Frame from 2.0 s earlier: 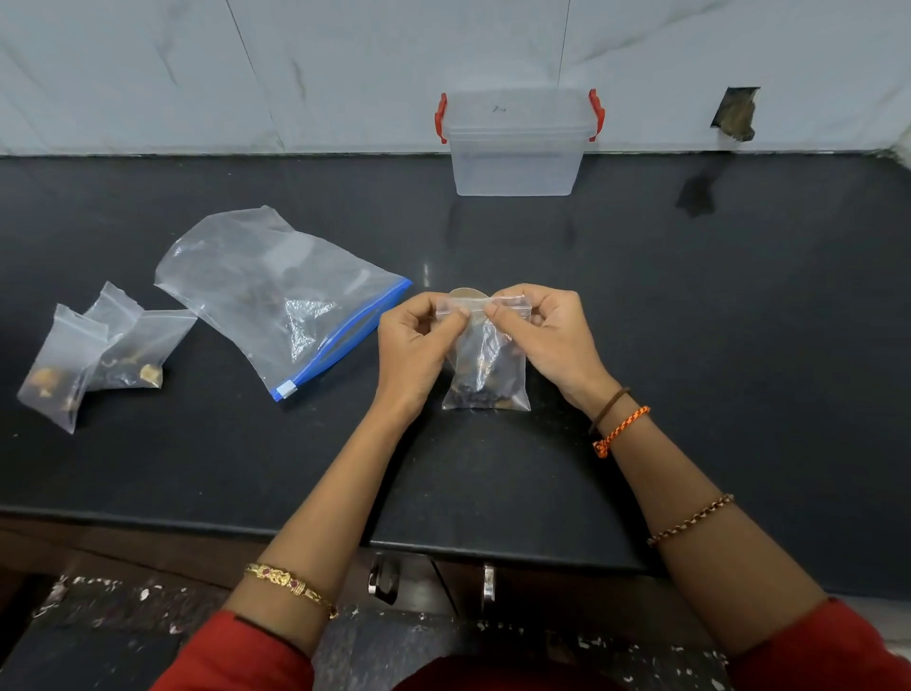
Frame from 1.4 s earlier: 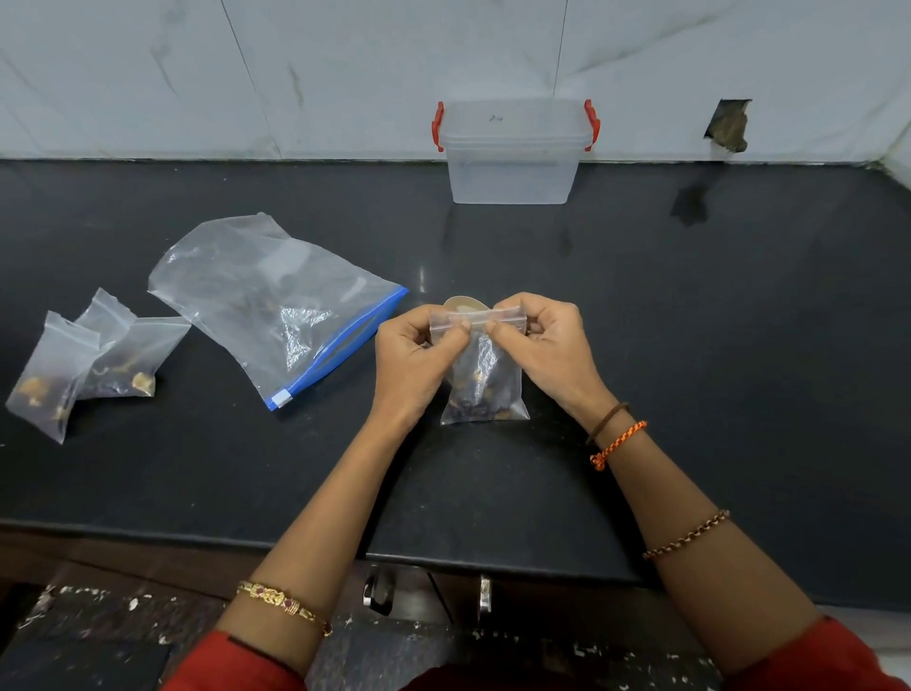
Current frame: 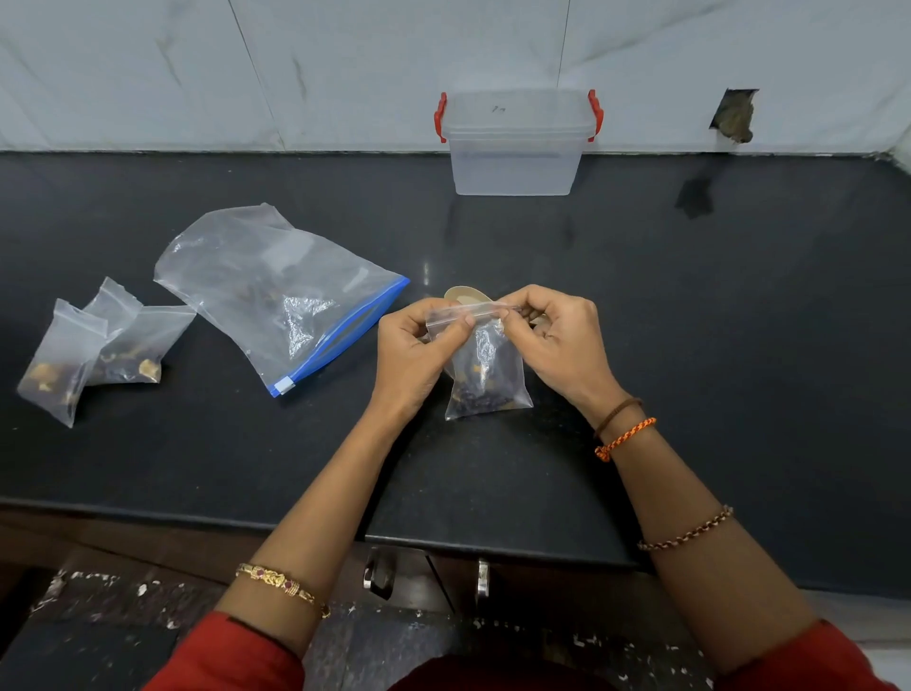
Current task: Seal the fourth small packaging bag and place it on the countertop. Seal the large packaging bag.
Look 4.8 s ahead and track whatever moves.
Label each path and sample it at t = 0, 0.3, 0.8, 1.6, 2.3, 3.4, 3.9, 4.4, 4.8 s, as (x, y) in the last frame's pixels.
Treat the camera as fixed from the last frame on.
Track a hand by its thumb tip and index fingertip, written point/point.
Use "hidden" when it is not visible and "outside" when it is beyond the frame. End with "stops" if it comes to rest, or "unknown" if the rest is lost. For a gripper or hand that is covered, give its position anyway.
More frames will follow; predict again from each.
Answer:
small clear zip bag of dried fruit: (485, 363) (481, 357) (483, 348) (340, 337) (117, 353) (88, 381) stops
large clear bag with blue zipper: (278, 293) (278, 293) (278, 293) (278, 293) (278, 293) (278, 293) (282, 286) (244, 257) (291, 206)
left hand: (470, 315)/(476, 308) (465, 312)/(469, 309) (443, 306)/(445, 317) (268, 292)/(276, 301) (20, 315)/(36, 324) (195, 301)/(171, 275) (319, 368)/(302, 340) (274, 288)/(276, 284) (155, 190)/(130, 186)
right hand: (502, 307)/(488, 308) (510, 302)/(496, 298) (508, 302)/(504, 300) (310, 287)/(310, 307) (85, 316)/(90, 320) (259, 261)/(259, 260) (399, 308)/(380, 285) (326, 290)/(312, 279) (351, 117)/(339, 112)

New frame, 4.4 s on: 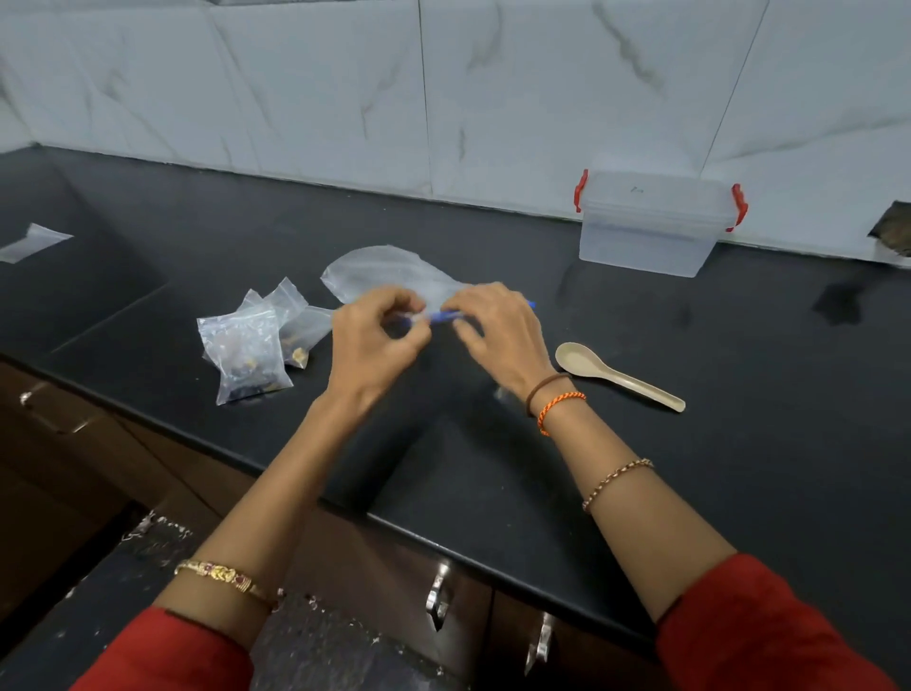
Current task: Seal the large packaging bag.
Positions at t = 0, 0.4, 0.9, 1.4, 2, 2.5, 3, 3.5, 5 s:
large clear bag with blue zipper: (399, 282) (443, 246) (542, 185) (680, 161) (719, 191) (681, 192) (669, 183) (681, 182) (654, 174)
left hand: (425, 312)/(423, 309) (351, 220)/(332, 214) (429, 123)/(432, 165) (538, 175)/(577, 200) (590, 173)/(602, 211) (593, 101)/(586, 160) (582, 104)/(569, 142) (725, 3)/(733, 10) (618, 12)/(624, 25)
right hand: (458, 322)/(447, 311) (517, 186)/(507, 180) (661, 125)/(655, 115) (813, 170)/(798, 182) (886, 147)/(846, 165) (839, 144)/(804, 164) (845, 126)/(802, 150) (782, 55)/(764, 87) (721, 176)/(710, 180)

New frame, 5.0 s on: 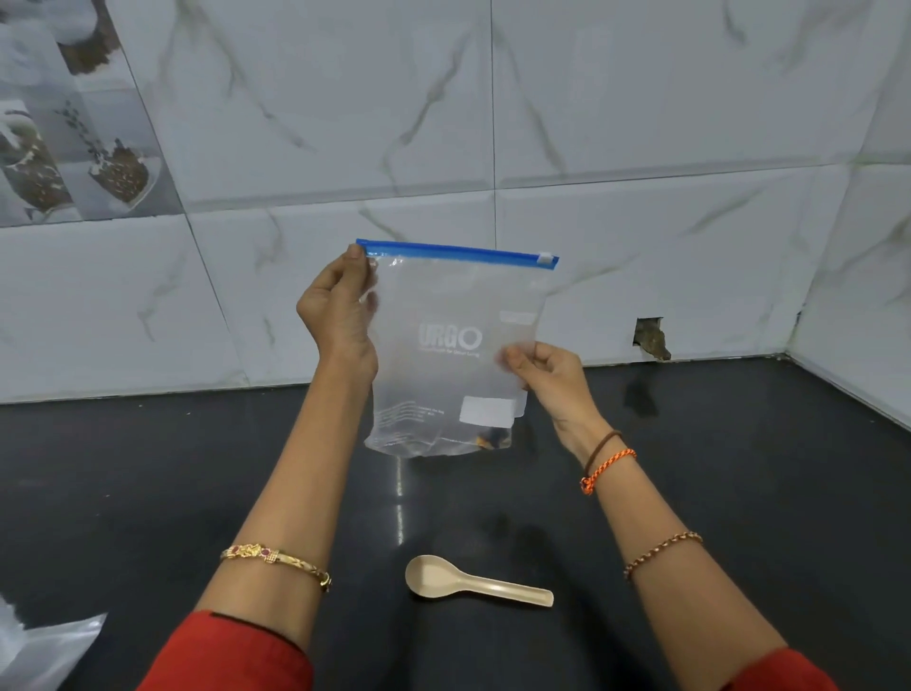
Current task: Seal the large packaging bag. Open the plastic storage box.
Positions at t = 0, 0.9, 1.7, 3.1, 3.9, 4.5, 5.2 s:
large clear bag with blue zipper: (450, 350) (607, 451) (775, 576) (800, 567) stops
clear plastic storage box with red latches: hidden (446, 383) (446, 383) (466, 390) (502, 450) outside outside
clear plastic box lid: hidden (461, 354) (461, 354) (464, 350) (503, 391) outside outside
left hand: (361, 244)/(368, 255) (571, 441)/(545, 371) (693, 628)/(737, 626) (389, 334)/(395, 353) (382, 376)/(361, 438) outside outside
right hand: (503, 350)/(497, 352) (687, 445)/(693, 413) outside (517, 331)/(523, 345) (619, 363)/(637, 395) outside outside

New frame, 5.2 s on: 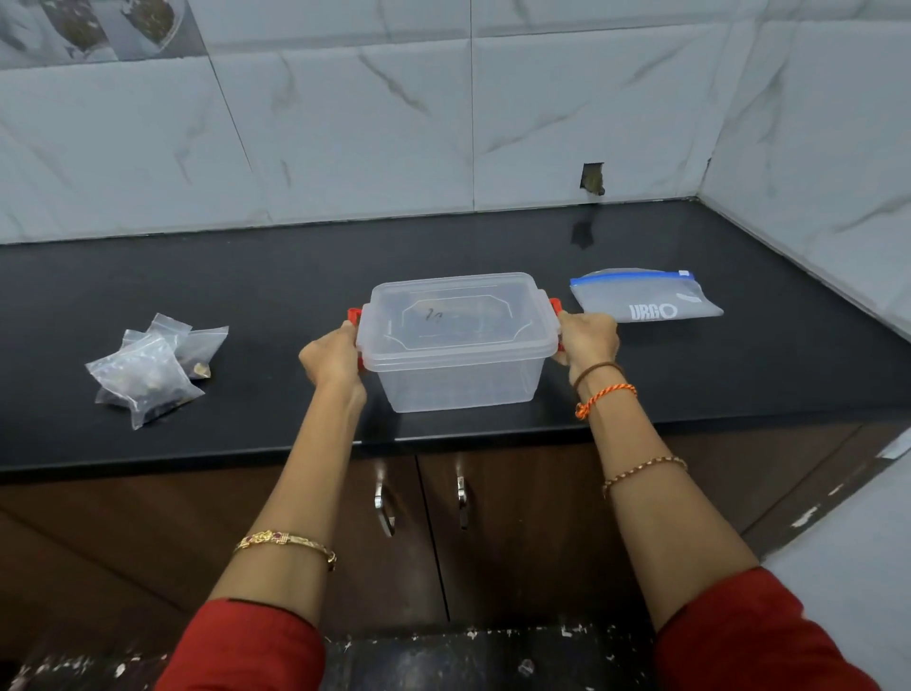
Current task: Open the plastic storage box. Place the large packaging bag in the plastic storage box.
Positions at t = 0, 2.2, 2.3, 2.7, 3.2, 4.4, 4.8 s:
large clear bag with blue zipper: (643, 296) (643, 296) (643, 296) (643, 296) (622, 295) (525, 196) (403, 236)
clear plastic storage box with red latches: (458, 363) (407, 355) stops
clear plastic box lid: (457, 315) hidden (584, 375) (580, 385) stops
left hand: (354, 325)/(355, 336) (325, 321)/(295, 305) (323, 319)/(295, 301) (320, 310)/(305, 280) (565, 277)/(573, 257) (475, 158)/(479, 149) (317, 211)/(324, 203)

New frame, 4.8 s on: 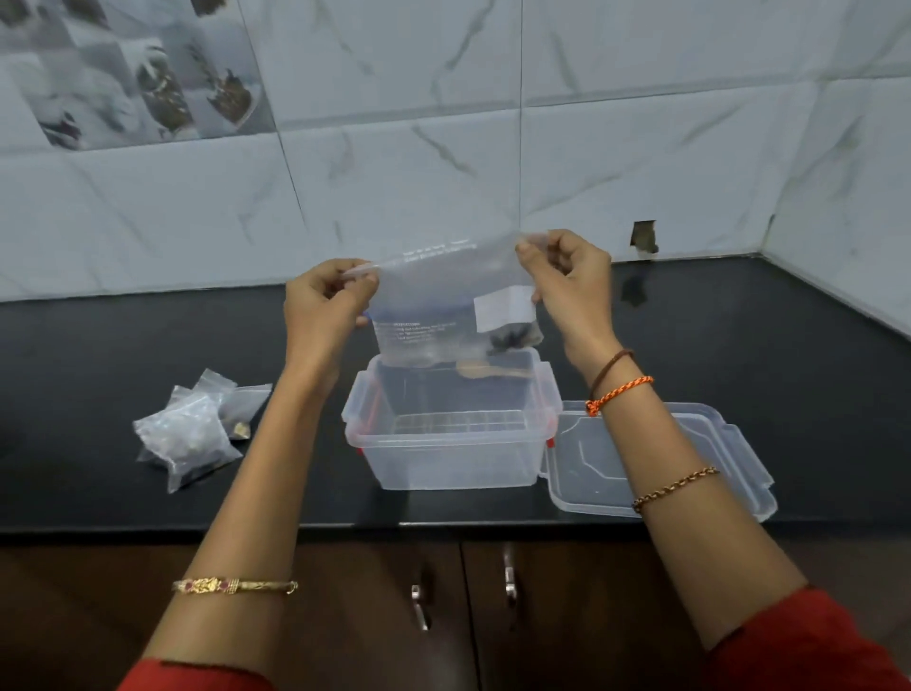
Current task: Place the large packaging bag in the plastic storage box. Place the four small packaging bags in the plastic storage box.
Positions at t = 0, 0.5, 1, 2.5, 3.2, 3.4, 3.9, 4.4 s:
small clear zip bag of dried fruit: (186, 439) (186, 439) (186, 439) (186, 439) (191, 441) (200, 442) (209, 399) (432, 336)
small clear zip bag of dried fruit: hidden hidden hidden hidden (169, 418) (176, 418) (165, 385) (355, 338)
large clear bag with blue zipper: (453, 299) (451, 376) (455, 392) (435, 376) stops
left hand: (369, 276)/(376, 270) (416, 357)/(393, 348) (427, 379)/(382, 368) (118, 415)/(135, 416) (185, 387)/(188, 391) (184, 382)/(191, 389) (153, 340)/(166, 351) (352, 275)/(337, 310)
right hand: (521, 244)/(519, 253) (515, 320)/(519, 332) (520, 335)/(524, 335) (230, 407)/(230, 391) (192, 415)/(216, 384) (205, 415)/(244, 378) (235, 390)/(224, 404) (454, 305)/(452, 310)

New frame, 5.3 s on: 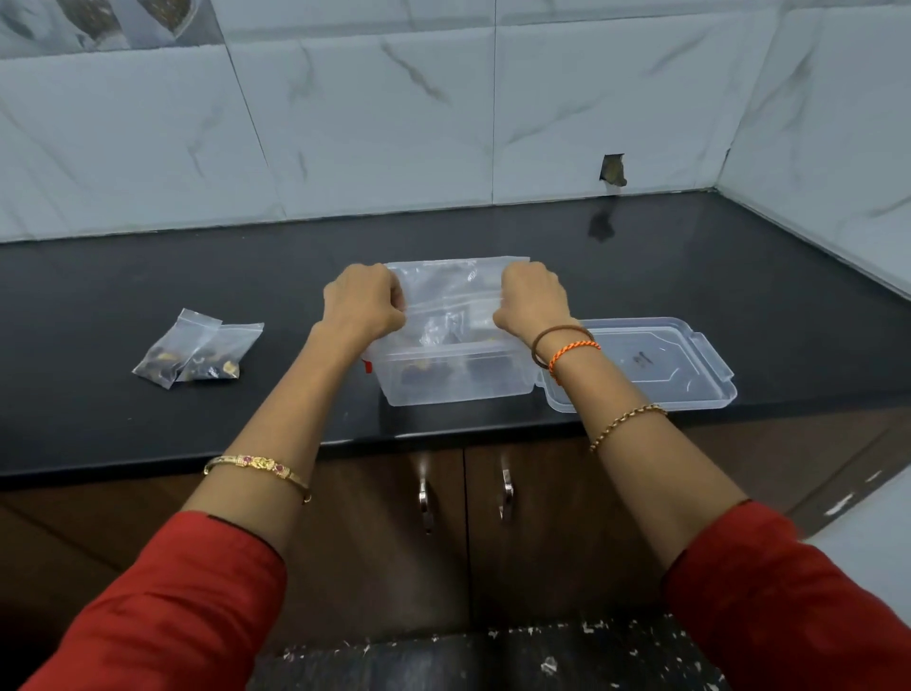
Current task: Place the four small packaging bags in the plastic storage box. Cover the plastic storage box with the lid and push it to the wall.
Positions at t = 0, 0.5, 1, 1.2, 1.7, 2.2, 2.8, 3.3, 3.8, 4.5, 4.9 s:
small clear zip bag of dried fruit: (175, 349) (175, 349) (190, 339) (193, 349) (193, 303) (358, 238) (428, 338) (419, 350) stops
small clear zip bag of dried fruit: (223, 352) (223, 352) (223, 352) (215, 353) (226, 313) (422, 243) (488, 329) (490, 337) stops
clear plastic box lid: (641, 365) (641, 365) (641, 365) (641, 365) (641, 365) (641, 365) (641, 365) (641, 365) (627, 360) (643, 314) (493, 216)
left hand: (392, 307)/(400, 308) (358, 287)/(355, 276) (163, 308)/(155, 306) (165, 313)/(149, 319) (183, 273)/(168, 286) (335, 201)/(327, 212) (400, 299)/(410, 312) (380, 311)/(391, 286) (373, 314)/(345, 307) (356, 335)/(370, 330) (348, 316)/(362, 325)
right hand: (519, 302)/(519, 306) (444, 266)/(434, 261) (249, 338)/(249, 338) (214, 332)/(239, 336) (234, 300)/(228, 311) (427, 220)/(419, 221) (506, 299)/(490, 299) (534, 288)/(526, 268) (627, 382)/(691, 384) (668, 315)/(684, 320) (498, 266)/(509, 249)

